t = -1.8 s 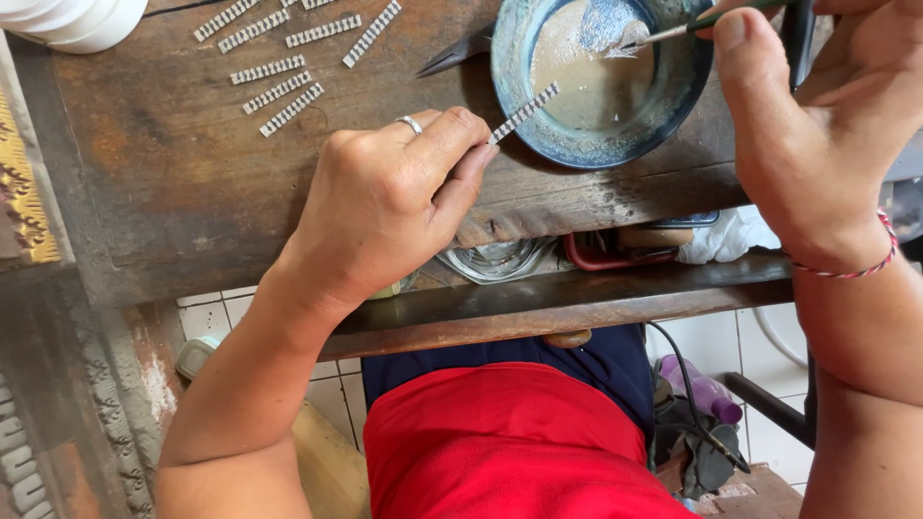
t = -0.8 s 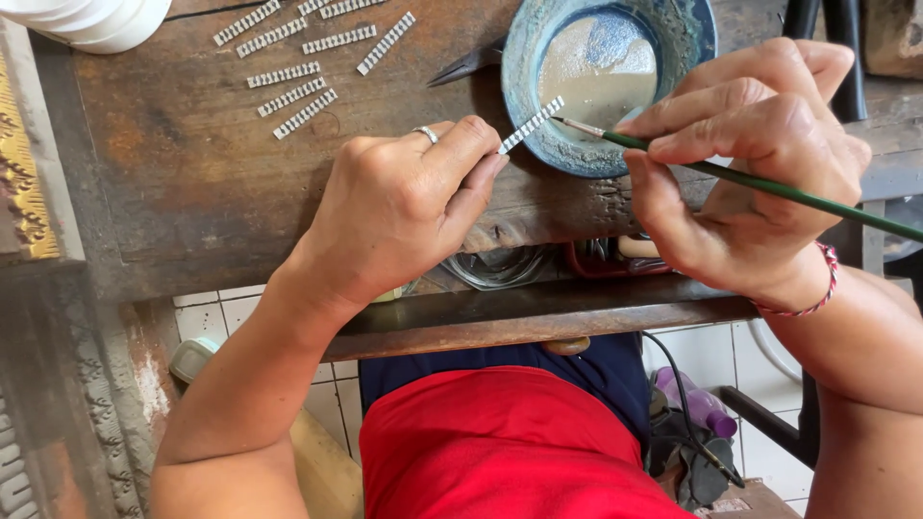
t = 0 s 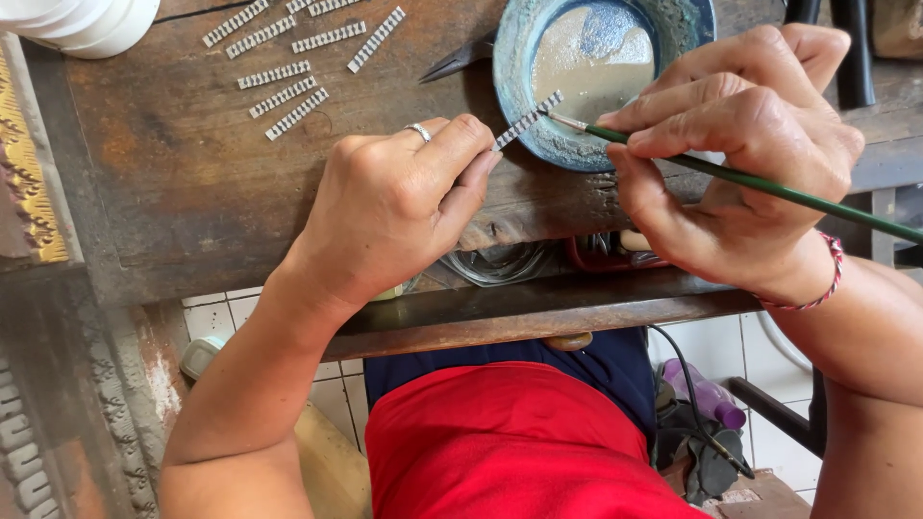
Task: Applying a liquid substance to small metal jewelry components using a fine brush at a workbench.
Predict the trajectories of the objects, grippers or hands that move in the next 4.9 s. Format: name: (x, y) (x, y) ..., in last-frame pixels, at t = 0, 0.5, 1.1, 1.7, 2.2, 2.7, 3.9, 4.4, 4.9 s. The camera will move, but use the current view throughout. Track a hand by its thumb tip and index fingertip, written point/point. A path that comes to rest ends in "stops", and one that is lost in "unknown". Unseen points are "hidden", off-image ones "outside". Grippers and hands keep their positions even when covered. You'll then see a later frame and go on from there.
green-handled fine paintbrush: (741, 176) (734, 175) (732, 176) (732, 177) (734, 176) (732, 177) hidden hidden (734, 20)

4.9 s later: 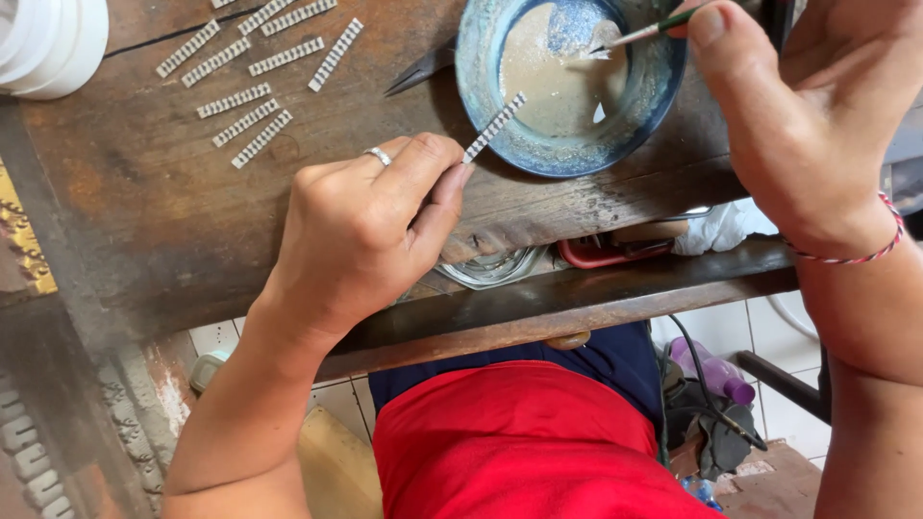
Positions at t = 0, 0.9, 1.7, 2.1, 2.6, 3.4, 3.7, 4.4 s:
green-handled fine paintbrush: (707, 10) (697, 184) (690, 186) stops
right hand: outside (578, 138)/(604, 157) (573, 136)/(594, 155) (573, 139)/(590, 157) (577, 148)/(594, 161) stops

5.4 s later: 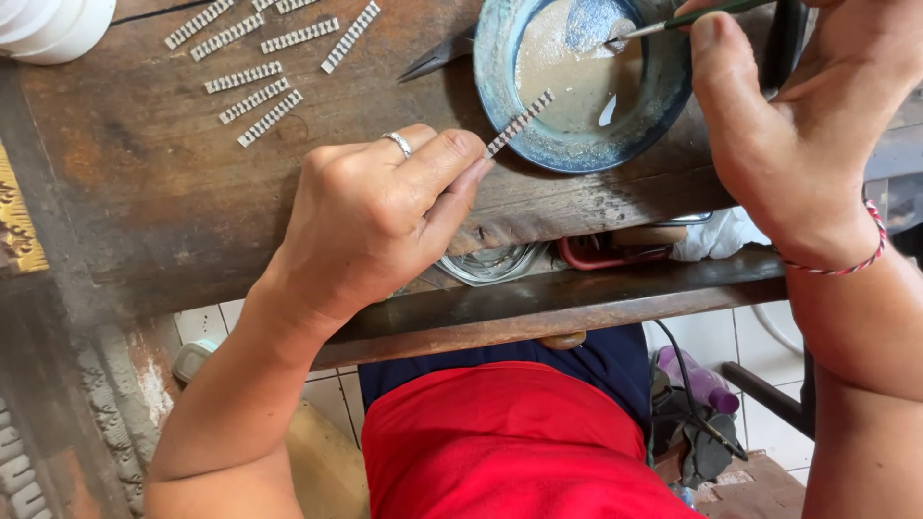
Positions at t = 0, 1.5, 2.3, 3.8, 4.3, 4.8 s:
green-handled fine paintbrush: hidden (730, 151) (724, 151) hidden hidden (758, 13)
left hand: (471, 148)/(470, 160) (466, 149)/(455, 165) (467, 149)/(456, 165) (470, 143)/(460, 167) (467, 148)/(462, 173) (465, 149)/(456, 177)

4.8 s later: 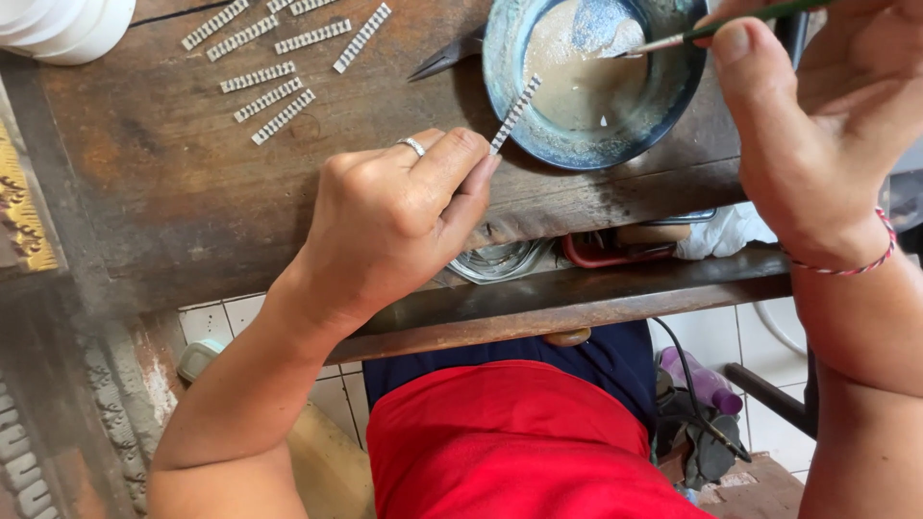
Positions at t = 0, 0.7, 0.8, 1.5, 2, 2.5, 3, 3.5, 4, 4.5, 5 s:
green-handled fine paintbrush: (759, 13) (714, 172) (714, 173) (707, 171) (704, 172) (703, 172) (704, 173) (702, 175) (699, 180) (701, 184) (757, 104)
right hand: (738, 13)/outside (597, 126)/(618, 150) (600, 122)/(614, 146) (595, 119)/(608, 147) (595, 128)/(610, 147) (596, 122)/(610, 145) (597, 127)/(611, 145) (598, 127)/(609, 149) (598, 134)/(606, 152) (601, 142)/(605, 157) (684, 70)/(685, 90)

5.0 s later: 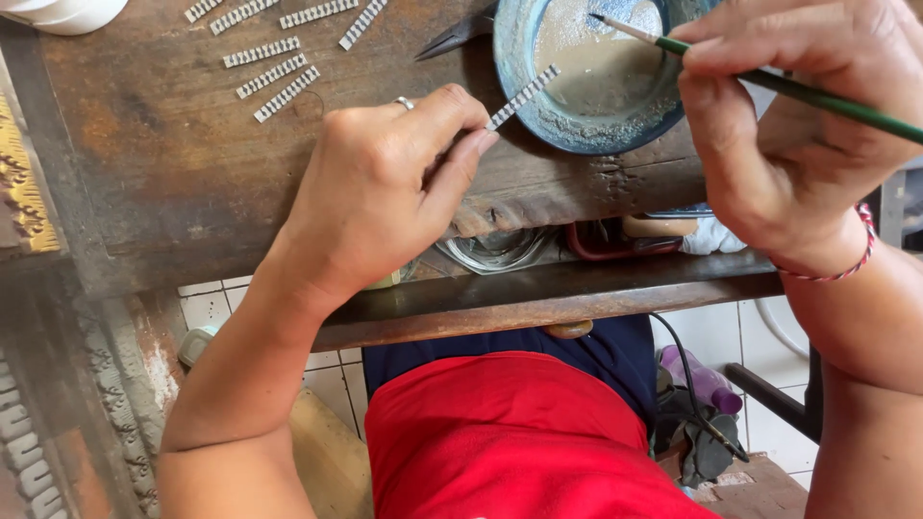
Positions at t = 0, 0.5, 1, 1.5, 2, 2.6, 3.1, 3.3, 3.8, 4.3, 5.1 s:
green-handled fine paintbrush: (779, 84) (781, 90) (745, 122) (690, 124) (700, 138) (784, 98) (779, 106) (790, 115) (764, 111) (726, 141) (718, 124)
small segmented silver strip: (522, 98) (494, 124) (528, 131) (560, 135) (574, 136) (693, 106) (693, 115) (684, 108) (637, 103) (588, 116) (587, 114)
left hand: (485, 132)/(473, 142) (450, 150)/(438, 167) (415, 158)/(459, 188) (504, 158)/(508, 158) (503, 151)/(498, 101) (707, 149)/(695, 9) (541, 97)/(529, 51) (594, 18)/outside outside (526, 162)/(505, 118) (536, 129)/(539, 126)
right hand: (704, 47)/(703, 69) (689, 45)/(683, 69) (653, 63)/(638, 82) (590, 119)/(628, 108) (609, 116)/(639, 135) (783, 86)/(704, 99) (771, 83)/(708, 107) (767, 85)/(709, 109) (696, 80)/(691, 103) (622, 99)/(654, 117) (626, 82)/(655, 109)

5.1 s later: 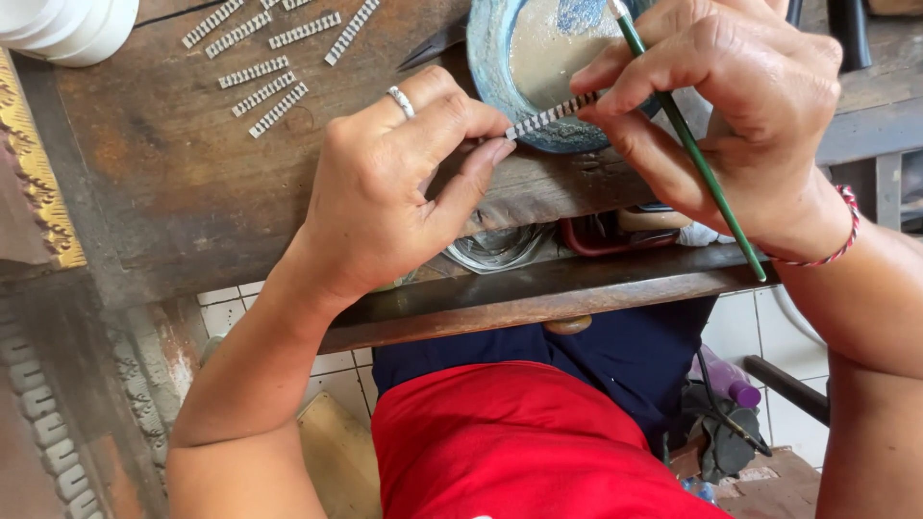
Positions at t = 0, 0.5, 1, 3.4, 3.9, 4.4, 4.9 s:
green-handled fine paintbrush: (678, 118) (676, 105) (781, 9) outside outside outside (741, 34)
small segmented silver strip: (551, 115) (550, 102) (497, 77) (515, 84) (516, 82) (511, 80) (507, 85)
left hand: (502, 132)/(504, 130) (495, 125)/(501, 131) (455, 113)/(460, 128) (474, 116)/(480, 132) (479, 119)/(482, 131) (475, 119)/(478, 131) (467, 121)/(474, 138)
right hand: (588, 83)/(617, 107) (592, 81)/(621, 71) outside outside outside outside (689, 32)/(712, 33)

